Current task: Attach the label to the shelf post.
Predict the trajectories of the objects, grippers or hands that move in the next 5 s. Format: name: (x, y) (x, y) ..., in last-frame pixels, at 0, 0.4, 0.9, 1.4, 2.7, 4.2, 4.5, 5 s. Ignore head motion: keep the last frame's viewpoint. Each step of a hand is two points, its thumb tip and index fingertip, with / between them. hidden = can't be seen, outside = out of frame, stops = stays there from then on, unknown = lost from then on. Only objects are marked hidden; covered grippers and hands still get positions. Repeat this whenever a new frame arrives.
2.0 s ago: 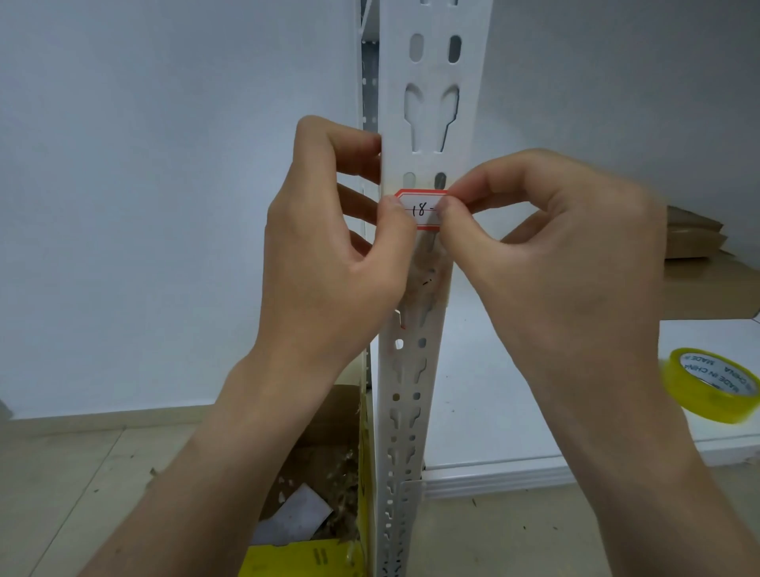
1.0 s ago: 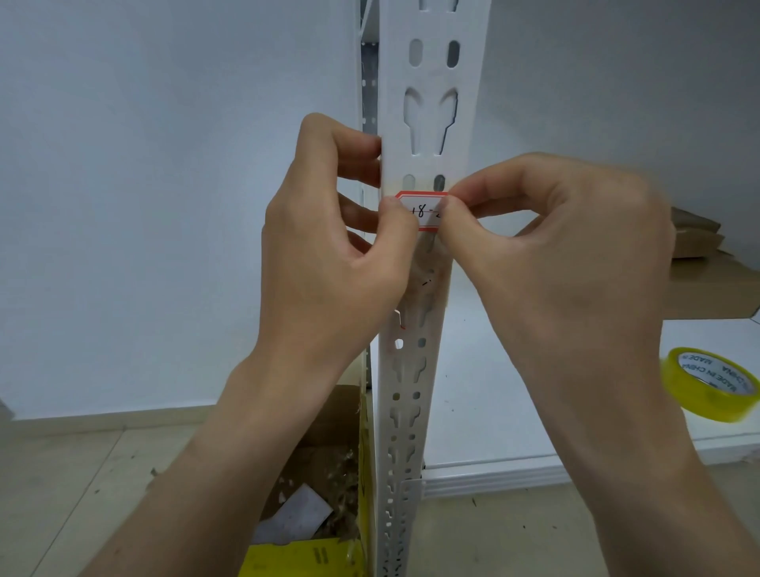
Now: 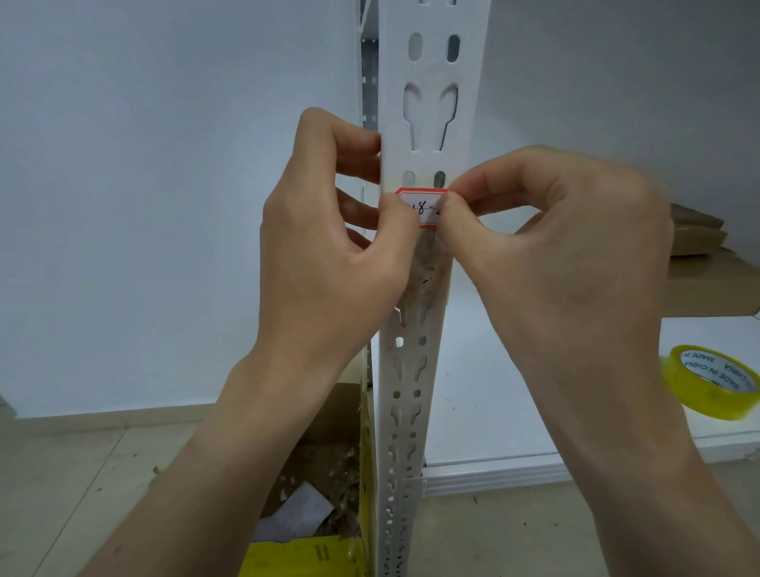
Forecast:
right hand: (444, 174)/(446, 183) (437, 179)/(446, 193) (445, 177)/(448, 182) (446, 180)/(452, 186) (449, 176)/(448, 181) (442, 174)/(444, 184) (446, 181)/(459, 192) (443, 178)/(446, 183)

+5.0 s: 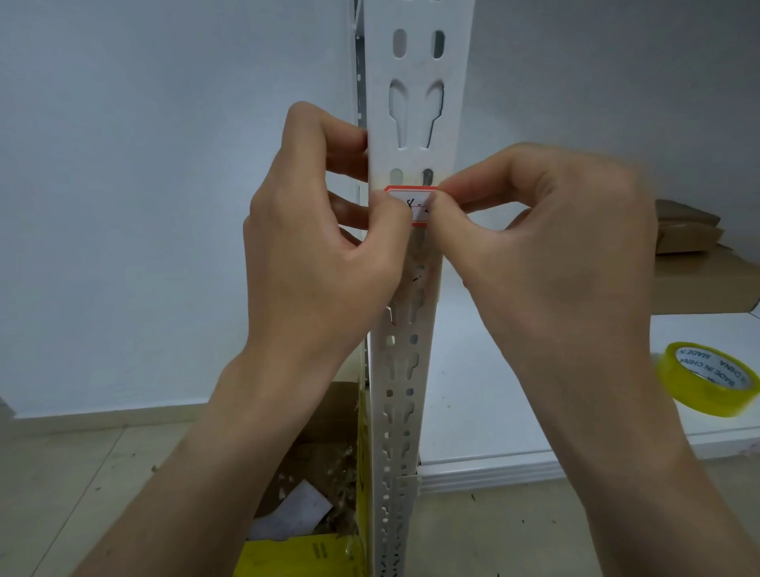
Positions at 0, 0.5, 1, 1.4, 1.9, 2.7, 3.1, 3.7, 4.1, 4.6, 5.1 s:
right hand: (430, 175)/(433, 180) (436, 176)/(449, 192) (431, 169)/(434, 176) (437, 181)/(443, 194) (427, 170)/(430, 180) (438, 176)/(433, 185) (434, 180)/(436, 192) (439, 178)/(442, 186) (428, 180)/(434, 193) (432, 172)/(428, 179) (438, 172)/(434, 178)

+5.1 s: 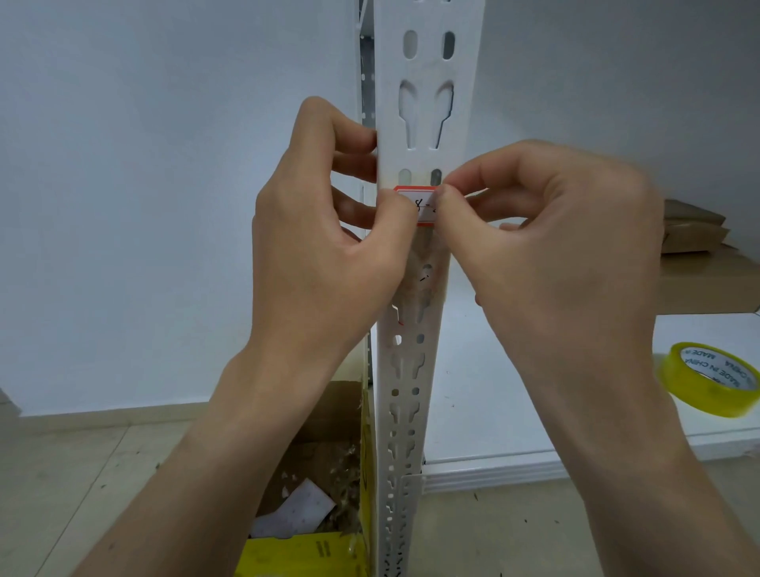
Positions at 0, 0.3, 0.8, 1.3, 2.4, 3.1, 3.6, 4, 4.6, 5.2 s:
left hand: (420, 162)/(379, 140) (420, 167)/(379, 143) (413, 164)/(376, 142) (422, 165)/(380, 143) (410, 166)/(376, 142) (405, 164)/(376, 143) (403, 168)/(377, 143) (399, 169)/(377, 146) (401, 163)/(376, 143) (395, 177)/(380, 150)

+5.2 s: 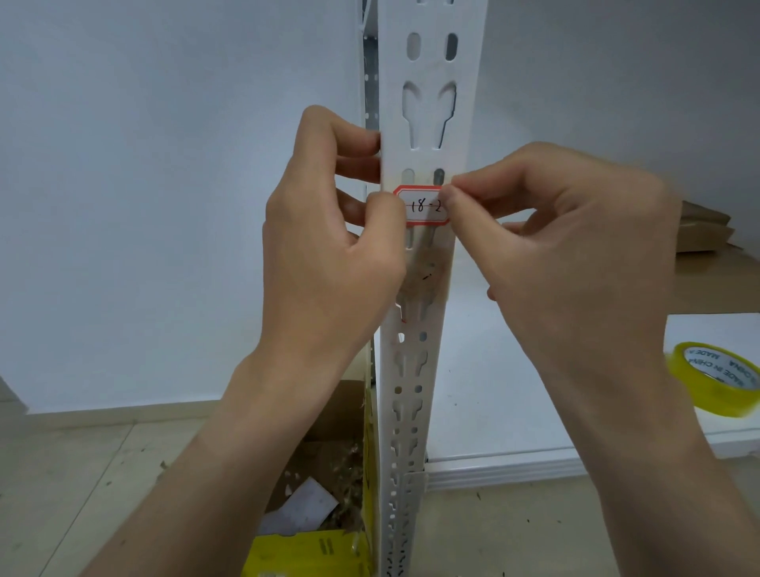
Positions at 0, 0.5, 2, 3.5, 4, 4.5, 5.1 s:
left hand: (398, 176)/(384, 149) (377, 189)/(380, 153) (414, 173)/(388, 145) (409, 171)/(383, 144) stops
right hand: (452, 175)/(455, 179) (457, 181)/(458, 193) (448, 191)/(454, 205) (452, 180)/(445, 174) (448, 182)/(441, 177) (446, 196)/(442, 198) (460, 169)/(473, 160)

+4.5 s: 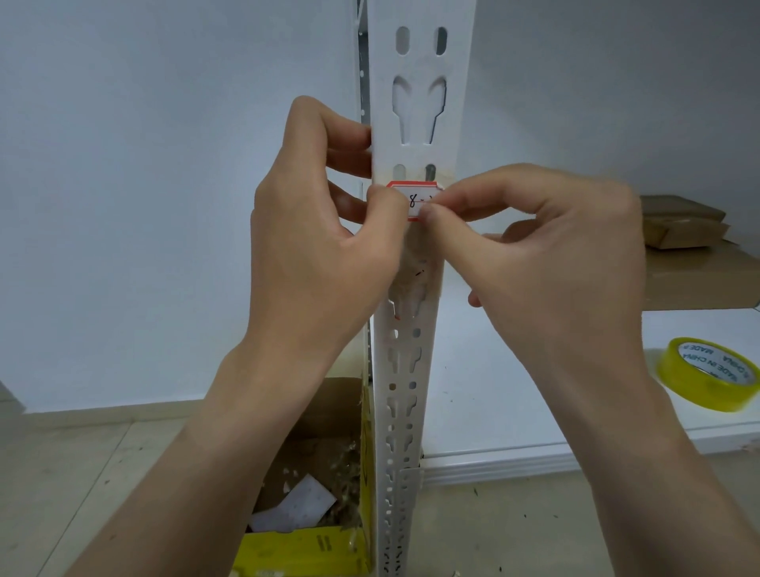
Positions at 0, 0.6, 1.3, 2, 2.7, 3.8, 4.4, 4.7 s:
left hand: (400, 166)/(371, 139) (398, 165)/(372, 142) (399, 168)/(373, 140) (395, 172)/(374, 143) (372, 167)/(369, 144) (370, 163)/(371, 144) (365, 153)/(367, 141) (364, 149)/(362, 137)
right hand: (437, 193)/(433, 195) (451, 165)/(464, 156) (463, 175)/(457, 184) (441, 167)/(440, 178) (439, 171)/(438, 185) (434, 164)/(440, 175) (434, 167)/(440, 182) (441, 170)/(448, 172)

